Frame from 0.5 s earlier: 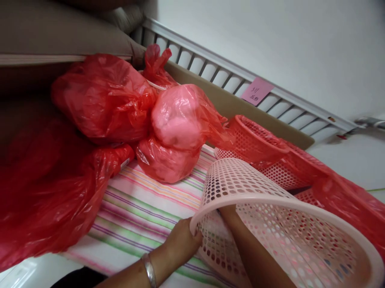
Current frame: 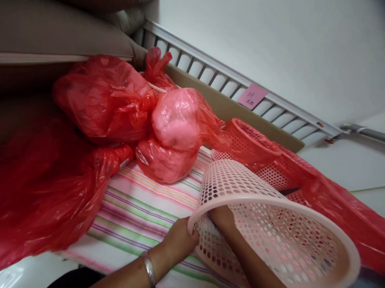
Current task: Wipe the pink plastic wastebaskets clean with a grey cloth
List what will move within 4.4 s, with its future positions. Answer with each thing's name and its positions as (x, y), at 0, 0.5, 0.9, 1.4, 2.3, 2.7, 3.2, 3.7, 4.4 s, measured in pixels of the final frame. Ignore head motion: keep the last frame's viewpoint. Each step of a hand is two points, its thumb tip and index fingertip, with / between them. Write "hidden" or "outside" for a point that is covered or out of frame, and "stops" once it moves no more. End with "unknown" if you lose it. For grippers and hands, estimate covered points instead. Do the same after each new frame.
pink plastic wastebasket: (266, 224) (262, 224) (266, 223) (267, 224) (266, 223) (259, 226) (241, 225) (235, 233) (262, 245)
grey cloth: (209, 198) (208, 216) (208, 198) (211, 197) (210, 195) (208, 210) (206, 225) (204, 232) (207, 232)
left hand: (196, 231)/(203, 231) (197, 231)/(204, 229) (196, 230)/(203, 230) (196, 230)/(203, 232) (196, 230)/(204, 229) (197, 230)/(202, 227) (206, 235)/(196, 229) (210, 273)/(194, 258) (228, 236)/(212, 217)
right hand: (209, 204)/(209, 199) (207, 212)/(208, 207) (208, 202)/(209, 200) (209, 197)/(210, 193) (209, 196)/(210, 191) (208, 213)/(208, 207) (213, 235)/(211, 223) (216, 245)/(210, 233) (215, 244)/(211, 231)

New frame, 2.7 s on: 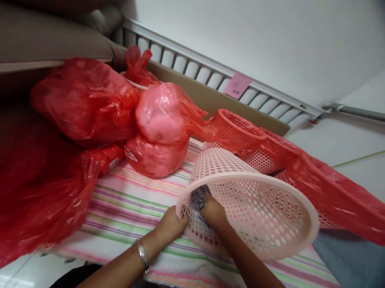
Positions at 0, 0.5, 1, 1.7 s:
pink plastic wastebasket: (242, 205) (227, 206) (223, 214) (244, 220)
grey cloth: (200, 198) (197, 211) (195, 217) (197, 216)
left hand: (188, 216)/(193, 213) (195, 218)/(187, 216) (198, 250)/(185, 241) (208, 214)/(195, 200)
right hand: (199, 201)/(200, 195) (203, 218)/(202, 209) (206, 227)/(201, 217) (205, 226)/(202, 216)

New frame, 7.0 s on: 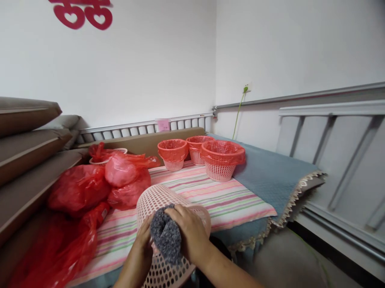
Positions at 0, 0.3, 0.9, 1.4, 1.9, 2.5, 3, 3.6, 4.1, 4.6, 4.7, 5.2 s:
pink plastic wastebasket: (168, 230) (164, 231) (160, 235) (156, 238) (150, 238) (158, 237) (155, 237) (160, 238) (162, 238) (158, 237) stops
grey cloth: (167, 234) (192, 225) (164, 246) (184, 222) (175, 229) (166, 235) (183, 223) (185, 220) (169, 231) (185, 219) (175, 227) (196, 216)
left hand: (156, 235)/(162, 218) (146, 253)/(158, 229) unknown
right hand: (173, 226)/(165, 213) (191, 217)/(186, 206) (170, 231)/(163, 220) (183, 216)/(179, 213) (175, 220)/(170, 214) (169, 226)/(168, 220) (183, 217)/(181, 215) (184, 214)/(180, 210) (173, 222)/(169, 218) (182, 213)/(180, 213) (179, 216)/(176, 215) (196, 214)/(193, 209)

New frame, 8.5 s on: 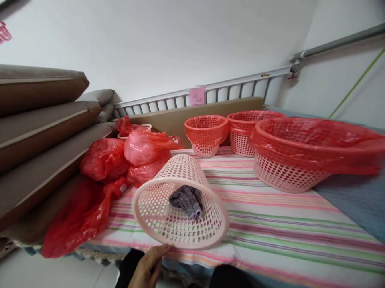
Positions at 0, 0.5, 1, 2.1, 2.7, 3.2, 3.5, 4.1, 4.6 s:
pink plastic wastebasket: (180, 202) (163, 205) (163, 205) (167, 182) (166, 183) (169, 181) (164, 186) (165, 183) (164, 182)
grey cloth: (186, 201) (186, 201) (186, 201) (190, 190) (190, 199) (195, 188) (185, 209) (192, 189) (195, 193)
left hand: (162, 258)/(169, 247) (157, 241)/(153, 246) (157, 235)/(165, 237) (168, 203)/(172, 214) (168, 203)/(170, 215) (169, 203)/(172, 215) (164, 201)/(170, 211) (165, 204)/(168, 213) (164, 201)/(169, 211)

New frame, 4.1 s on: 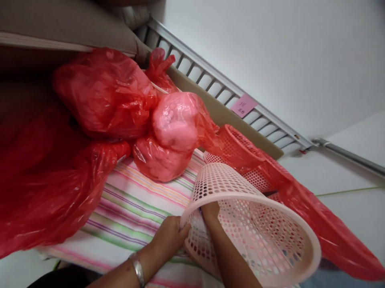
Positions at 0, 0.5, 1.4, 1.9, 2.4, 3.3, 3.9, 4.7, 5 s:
pink plastic wastebasket: (244, 224) (245, 223) (245, 223) (244, 224) (243, 227) (244, 224) (246, 226) (246, 227) (250, 237)
grey cloth: (201, 202) (204, 209) (201, 211) (199, 212) (192, 230) (200, 212) (199, 215) (200, 207) (193, 238)
left hand: (190, 224)/(188, 237) (191, 219)/(189, 235) (188, 218)/(187, 230) (189, 216)/(189, 231) (187, 216)/(186, 229) (192, 220)/(193, 229) (190, 219)/(191, 226) (189, 215)/(191, 223) (188, 214)/(188, 222)

